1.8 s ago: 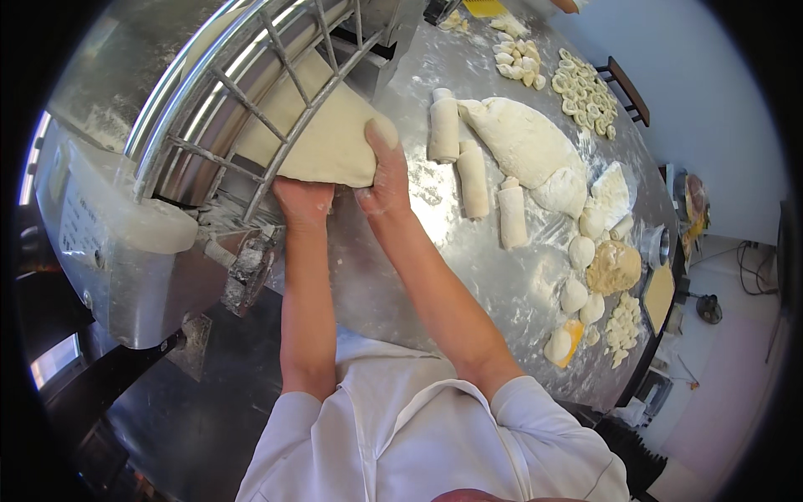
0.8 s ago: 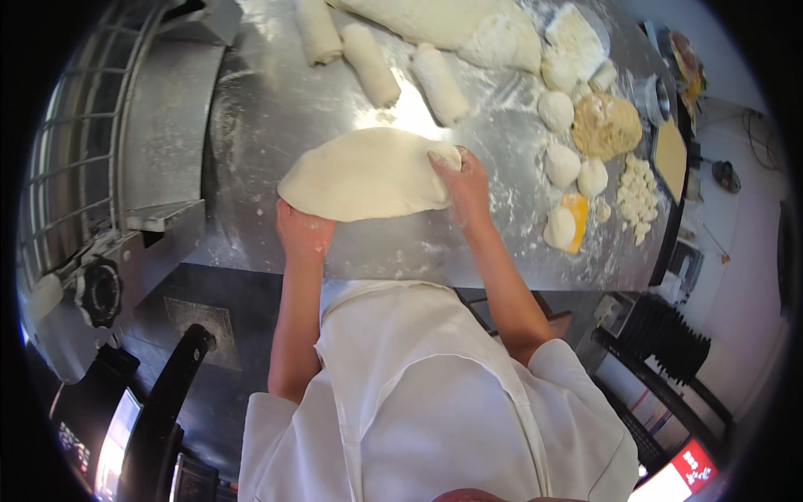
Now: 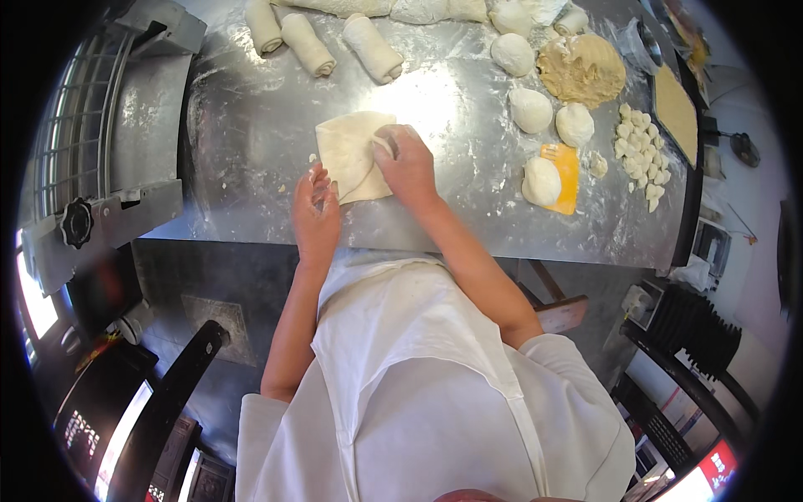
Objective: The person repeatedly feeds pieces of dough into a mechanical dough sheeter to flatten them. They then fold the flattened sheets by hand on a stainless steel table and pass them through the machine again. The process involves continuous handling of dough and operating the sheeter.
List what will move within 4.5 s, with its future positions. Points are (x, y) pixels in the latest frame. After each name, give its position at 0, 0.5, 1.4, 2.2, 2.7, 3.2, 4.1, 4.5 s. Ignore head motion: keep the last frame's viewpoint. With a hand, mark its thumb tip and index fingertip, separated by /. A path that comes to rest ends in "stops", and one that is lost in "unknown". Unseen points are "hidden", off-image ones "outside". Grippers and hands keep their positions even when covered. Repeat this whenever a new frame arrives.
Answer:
left hand: (335, 187)/(322, 164) (385, 217)/(385, 181) (288, 201)/(282, 184) (275, 187)/(273, 183) (268, 190)/(268, 175) (282, 190)/(286, 176) (385, 181)/(393, 143) unknown
right hand: (375, 147)/(380, 136) (368, 125)/(371, 107) (328, 168)/(329, 151) (325, 156)/(331, 153) (287, 172)/(286, 168) (376, 181)/(382, 176) (433, 163)/(433, 161) (427, 158)/(429, 155)

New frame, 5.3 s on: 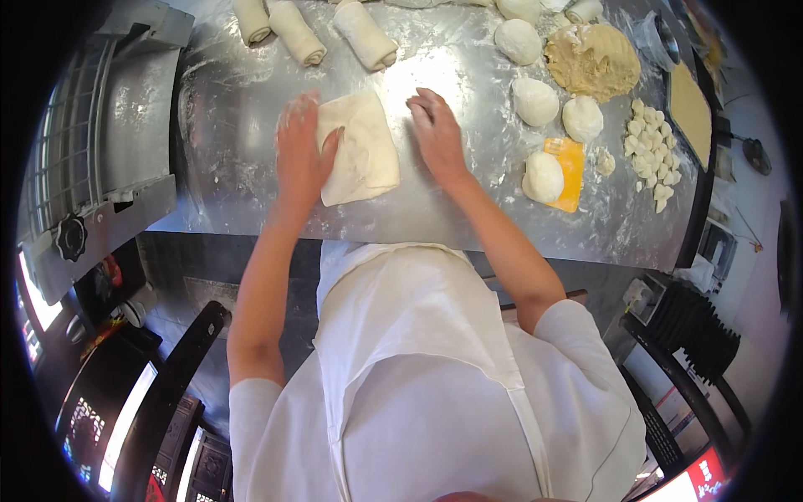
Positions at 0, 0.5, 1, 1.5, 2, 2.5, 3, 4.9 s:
white dough sheet: (354, 148) (357, 158) (322, 156) (326, 147) (330, 138) (335, 139) (330, 143) (122, 146)
left hand: (344, 139)/(322, 100) (350, 147)/(342, 127) (279, 183)/(261, 174) (371, 145)/(329, 102) (362, 128)/(335, 92) (328, 159)/(318, 131) (323, 197)/(322, 166) (72, 129)/(81, 112)
right hand: (409, 112)/(414, 93) (441, 132)/(441, 123) outside outside (434, 46)/(431, 50) (364, 121)/(349, 113) (288, 106)/(286, 79) (406, 117)/(406, 111)

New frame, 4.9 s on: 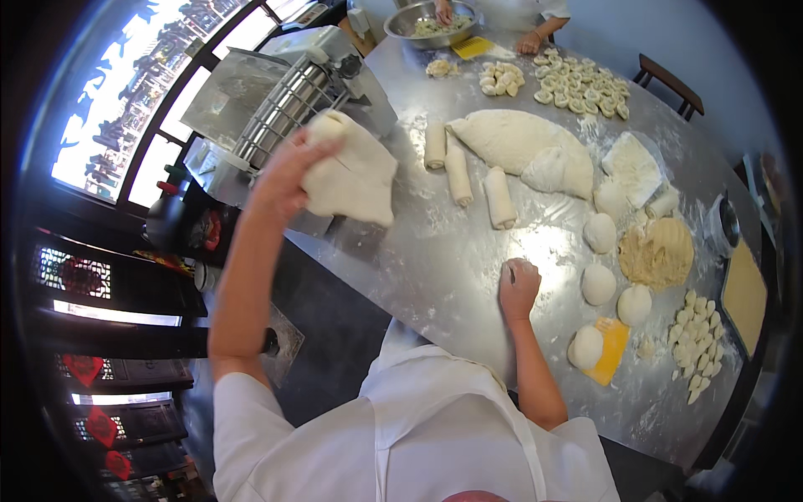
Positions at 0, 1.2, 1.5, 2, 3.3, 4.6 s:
white dough sheet: (348, 172) (273, 103) (259, 104) (269, 115) (303, 154) (409, 249)
left hand: (335, 136)/(336, 129) (254, 90)/(252, 82) (222, 120)/(224, 102) (321, 253)/(327, 245) (329, 160)/(346, 140) (415, 247)/(417, 242)
right hand: (507, 270)/(510, 267) (430, 198)/(431, 199) (350, 150)/(344, 158) (330, 119)/(320, 127) (427, 163)/(434, 162) (491, 251)/(489, 241)

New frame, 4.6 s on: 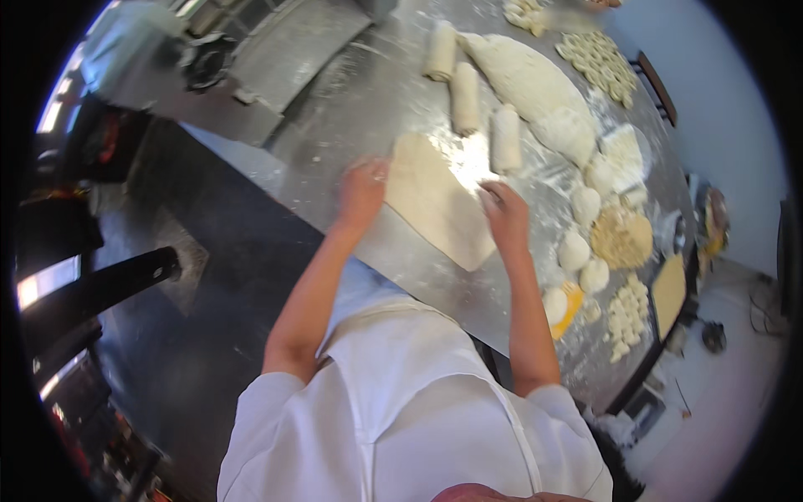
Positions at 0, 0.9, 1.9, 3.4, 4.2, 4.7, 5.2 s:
white dough sheet: (437, 201) (441, 188) (491, 238) (489, 244) (489, 235) (488, 234) (484, 251)
left hand: (385, 170)/(387, 162) (391, 168)/(386, 154) (444, 201)/(424, 171) (473, 236)/(469, 206) (457, 223)/(475, 201) (478, 220)/(479, 190) (471, 258)/(479, 228)
right hand: (483, 197)/(483, 185) (447, 157)/(444, 150) (513, 235)/(514, 230) (483, 212)/(487, 203) (489, 225)/(494, 211) (474, 235)/(484, 212) (471, 257)/(488, 236)

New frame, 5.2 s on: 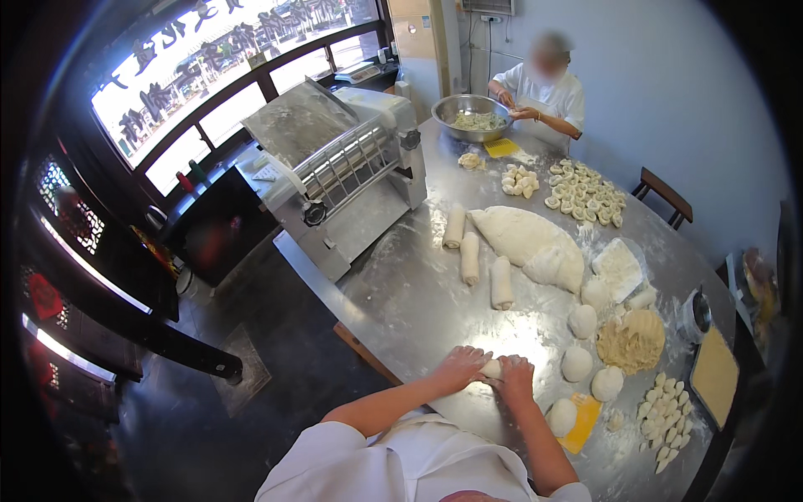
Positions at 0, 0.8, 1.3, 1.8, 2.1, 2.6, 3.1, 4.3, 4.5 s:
white dough sheet: (491, 369) (510, 360) (483, 365) (481, 372) (484, 367) (521, 333) (541, 315) stops
round white dough ball: (582, 321) (582, 321) (582, 321) (582, 321) (582, 321) (582, 321) (578, 321) (508, 368) (507, 369)
left hand: (484, 380)/(490, 355) (516, 363)/(515, 359) (469, 366)/(484, 355) (473, 379)/(488, 358) (470, 367)/(486, 351) (516, 345)/(515, 329) (517, 353)/(521, 325) (447, 360)/(455, 355) (451, 359)/(459, 353)
right hand: (485, 381)/(499, 362) (504, 354)/(515, 347) (487, 382)/(502, 361) (480, 384)/(495, 363) (491, 380)/(496, 368) (542, 331)/(536, 321) (564, 327)/(590, 315) (497, 342)/(524, 337) (514, 357)/(539, 358)

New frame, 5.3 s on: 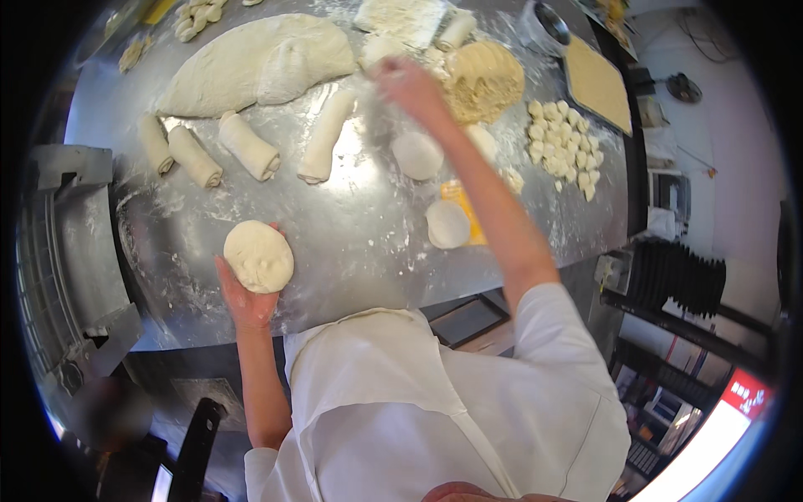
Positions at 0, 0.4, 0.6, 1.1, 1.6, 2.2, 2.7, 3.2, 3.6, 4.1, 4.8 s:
round white dough ball: (258, 256) (267, 259) (273, 261) (272, 250) (283, 244) (240, 216) (302, 233) (286, 257) (289, 255) (295, 244) (74, 303)
left hand: (215, 255)/(254, 226) (234, 273)/(203, 267) (280, 237)/(236, 216) (287, 226)/(251, 198) (274, 247)/(261, 229) (271, 221)/(263, 199) (282, 250)/(265, 237) (318, 287)/(295, 254) (261, 291)/(248, 268) (280, 251)/(260, 238) (57, 293)/(43, 285)
right hand: (366, 79)/(378, 66) (403, 21)/(411, 14) (415, 5)/(412, 7) (339, 143)/(339, 153) (304, 227)/(304, 214) (358, 240)/(356, 234) (376, 225)/(374, 217) (265, 229)/(261, 203) (243, 239)/(248, 194) (329, 220)/(331, 203) (344, 217)/(341, 214)

